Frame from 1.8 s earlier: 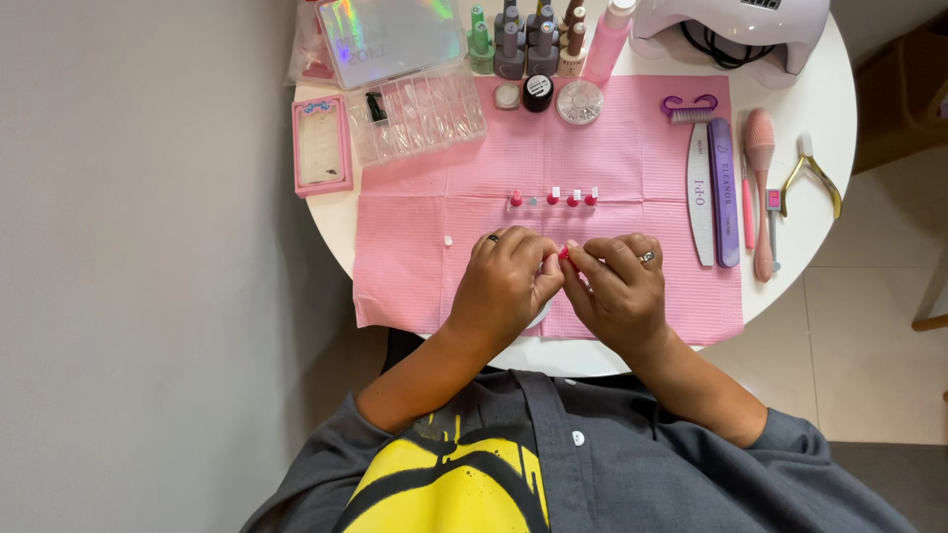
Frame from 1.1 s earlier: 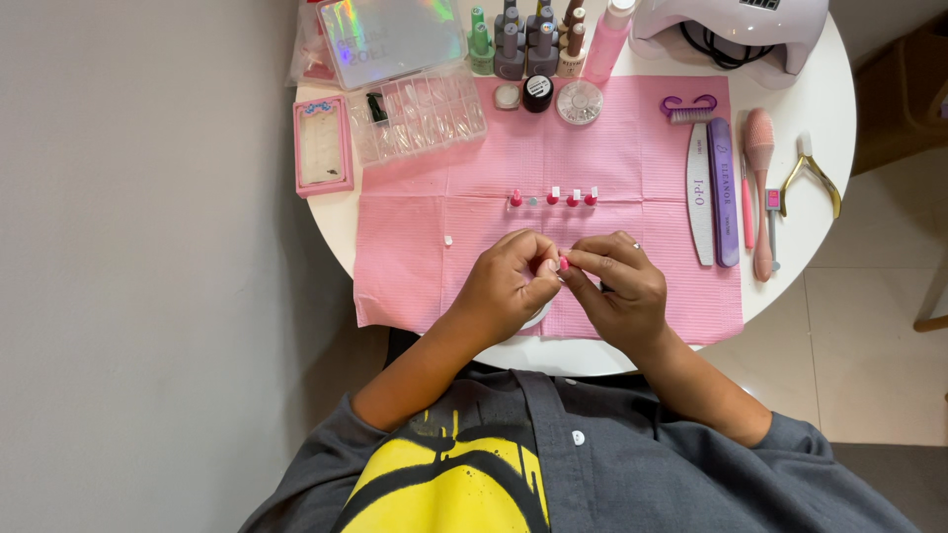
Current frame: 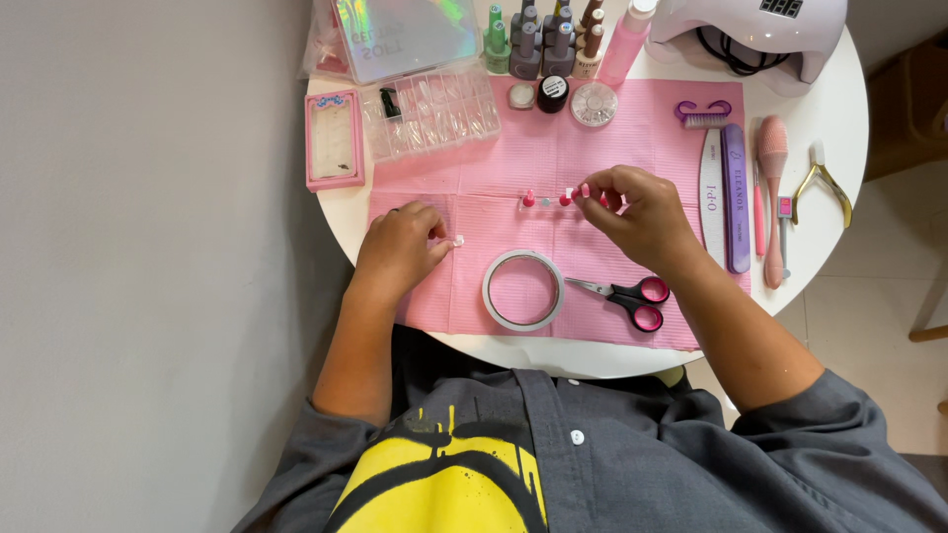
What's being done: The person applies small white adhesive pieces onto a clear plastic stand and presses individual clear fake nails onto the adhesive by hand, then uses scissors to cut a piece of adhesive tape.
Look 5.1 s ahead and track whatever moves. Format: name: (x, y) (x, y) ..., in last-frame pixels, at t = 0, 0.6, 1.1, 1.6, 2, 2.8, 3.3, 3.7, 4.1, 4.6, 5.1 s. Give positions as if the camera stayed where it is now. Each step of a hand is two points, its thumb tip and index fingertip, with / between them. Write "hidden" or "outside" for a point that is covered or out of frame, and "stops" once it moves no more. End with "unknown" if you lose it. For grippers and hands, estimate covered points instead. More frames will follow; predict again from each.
pink nail holder peg: (584, 190) (550, 195) stops
pink nail holder peg: (564, 198) hidden hidden (573, 196) (610, 177) (580, 264) (582, 278) (582, 277) (578, 279) (571, 282) (611, 236)
left hand: (446, 244)/(440, 237) (529, 211)/(526, 195) (527, 212)/(526, 197) (526, 212)/(524, 199) (525, 211)/(525, 195) (568, 266)/(572, 262) (572, 280)/(575, 277) (575, 278)/(575, 273) (571, 278)/(571, 280) (561, 274)/(566, 279) (444, 237)/(451, 223)
right hand: (581, 197)/(583, 194) (559, 203)/(560, 192) (555, 205)/(558, 195) (573, 206)/(573, 186) (604, 183)/(609, 164) (578, 270)/(579, 255) (578, 288)/(588, 278) (583, 285)/(599, 278) (576, 288)/(583, 284) (572, 293)/(574, 277) (605, 248)/(600, 219)

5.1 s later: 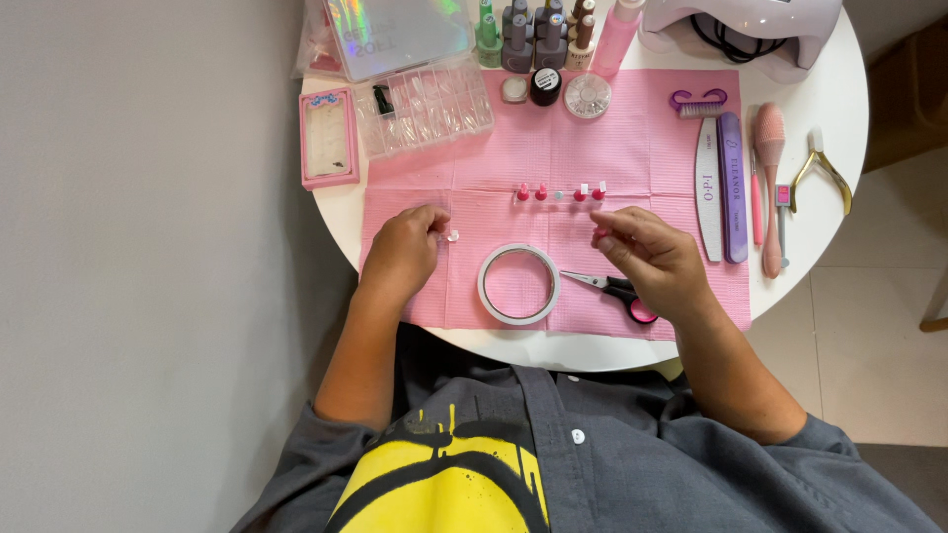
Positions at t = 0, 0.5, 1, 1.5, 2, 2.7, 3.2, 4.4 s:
pink nail holder peg: (600, 232) (598, 208) (554, 189) stops
pink nail holder peg: (579, 194) (579, 194) (579, 194) (579, 194) (579, 194) (606, 172) (582, 242) (560, 269)
left hand: (437, 236)/(443, 222) (434, 231)/(443, 222) (510, 209)/(505, 188) (514, 208)/(516, 196) (515, 206)/(515, 195) (515, 208)/(513, 196) (508, 209)/(508, 191) (551, 269)/(554, 266)
right hand: (596, 245)/(590, 215) (593, 211)/(592, 191) (560, 187)/(558, 185) (564, 198)/(559, 180) (576, 204)/(569, 162) (601, 188)/(608, 180) (578, 252)/(582, 242) (564, 275)/(561, 277)

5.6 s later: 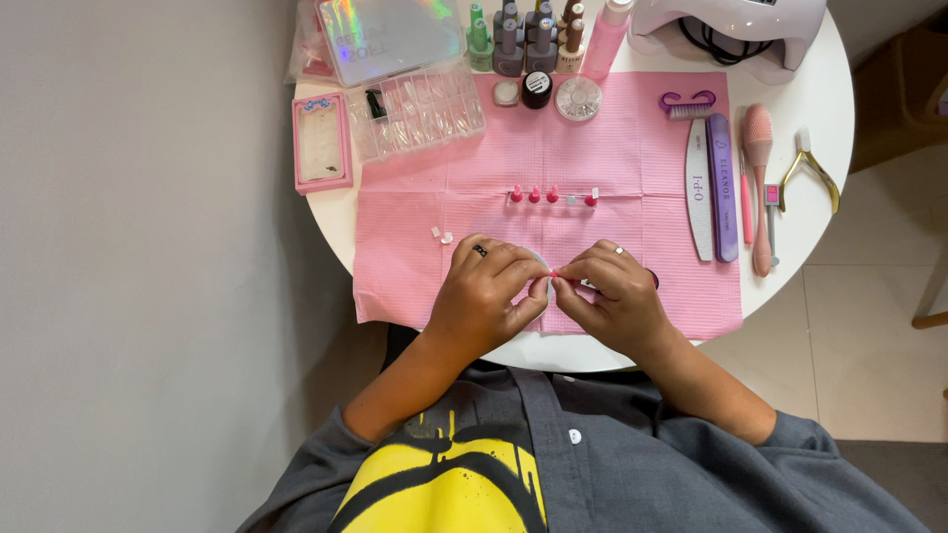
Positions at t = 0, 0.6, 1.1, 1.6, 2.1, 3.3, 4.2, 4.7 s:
pink nail holder peg: (551, 274) (549, 276) (551, 276) (574, 240) (603, 206) (584, 185) (566, 194) (566, 196)
left hand: (542, 276)/(545, 275) (537, 274)/(540, 278) (539, 276)/(542, 279) (465, 240)/(464, 238) (433, 233)/(442, 226) (431, 243)/(443, 241) (428, 239)/(435, 245) (423, 238)/(432, 243)
right hand: (554, 277)/(559, 280) (553, 279)/(553, 279) (551, 280)/(546, 276) (572, 252)/(562, 241) (601, 211)/(598, 207) (587, 191)/(591, 188) (572, 213)/(573, 198) (578, 223)/(574, 185)

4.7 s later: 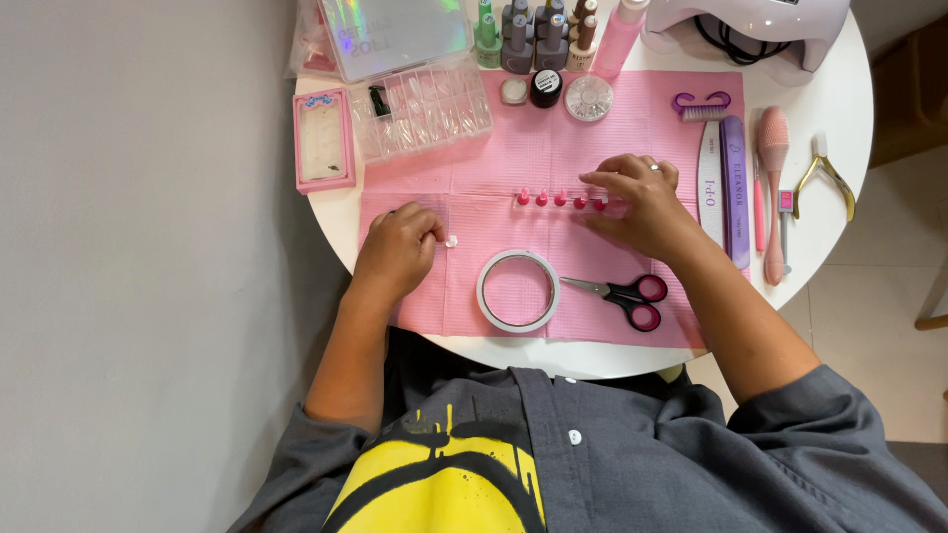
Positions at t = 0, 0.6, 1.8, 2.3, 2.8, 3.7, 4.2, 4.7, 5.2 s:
pink nail holder peg: (598, 203) (603, 199) (562, 276) (558, 290) (560, 290) (554, 281) stops
left hand: (429, 237)/(438, 242) (434, 241)/(443, 238) (532, 273)/(535, 264) (547, 289)/(554, 288) (552, 287)/(558, 284) (544, 273)/(550, 278) (543, 278)/(551, 265) (538, 282)/(544, 281) (537, 280)/(540, 279)
right hand: (588, 223)/(585, 185) (603, 211)/(607, 201) (569, 275)/(559, 273) (564, 286)/(554, 288) (564, 286)/(554, 292) (561, 279)/(554, 282) stops

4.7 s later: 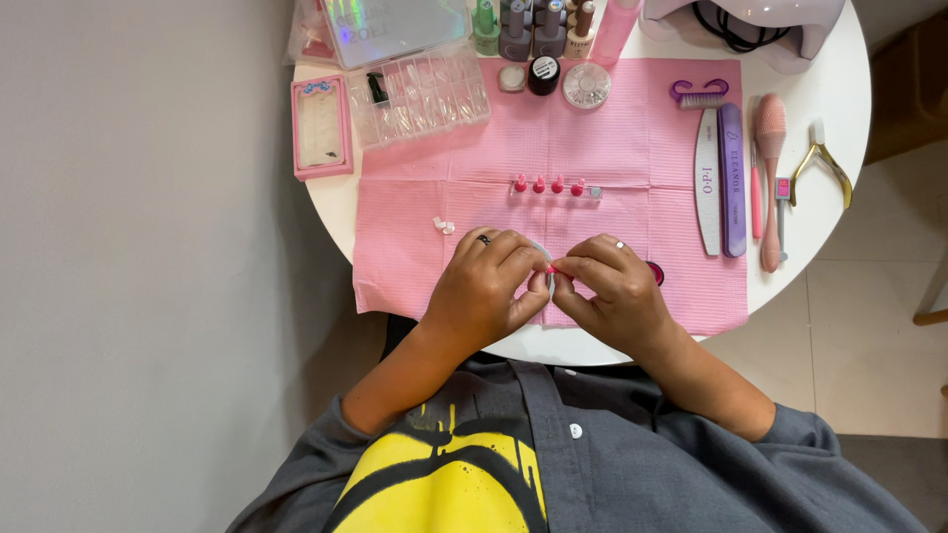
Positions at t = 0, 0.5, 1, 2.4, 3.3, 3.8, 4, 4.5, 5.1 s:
pink nail holder peg: (520, 184) (520, 184) (520, 184) (520, 184) (517, 177) (516, 156) (514, 158) (515, 178) (515, 182)
pink nail holder peg: (538, 185) (538, 185) (538, 185) (538, 185) (535, 178) (534, 157) (532, 159) (534, 178) (533, 182)
pink nail holder peg: (557, 185) (557, 185) (557, 185) (557, 185) (555, 178) (551, 158) (549, 159) (552, 179) (552, 182)
pink nail holder peg: (576, 188) (576, 188) (576, 188) (576, 188) (574, 180) (570, 159) (569, 162) (572, 182) (572, 183)
pink nail holder peg: (550, 268) (548, 271) (560, 258) (598, 188) (593, 182) (588, 160) (586, 162) (590, 183) (589, 183)
left hand: (534, 269)/(540, 268) (534, 268)/(537, 267) (492, 253)/(490, 255) (479, 208)/(481, 196) (503, 193)/(505, 175) (443, 222)/(445, 204) (488, 204)/(495, 177) (502, 201)/(502, 192) (504, 193)/(506, 176)
right hand: (560, 267)/(558, 269) (557, 268)/(555, 270) (561, 261)/(559, 256) (600, 198)/(601, 184) (602, 202)/(600, 180) (608, 199)/(610, 189) (596, 184)/(595, 170) (601, 201)/(597, 194) (599, 199)/(600, 178)

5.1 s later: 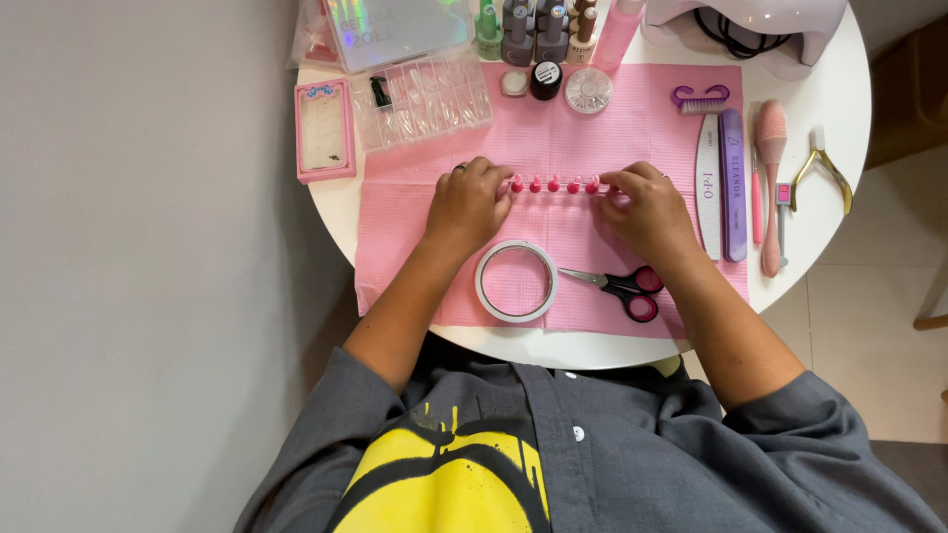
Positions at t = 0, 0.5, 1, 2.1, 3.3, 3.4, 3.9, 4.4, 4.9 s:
clear fake nail: hidden hidden hidden (412, 116) (530, 219) (532, 221) (527, 222) (515, 208) (522, 225)
left hand: (506, 196)/(508, 179) (460, 246)/(461, 233) (431, 252)/(425, 249) (375, 154)/(379, 149) (518, 226)/(525, 211) (519, 227)/(527, 214) (523, 227)/(525, 208) (515, 213)/(511, 192) (513, 226)/(515, 212)
right hand: (601, 202)/(602, 181) (536, 255)/(535, 242) (499, 252)/(499, 244) (401, 125)/(408, 120) (548, 229)/(548, 222) (552, 234)/(552, 228) (563, 227)/(558, 215) (515, 224)/(513, 200) (527, 208)/(532, 188)

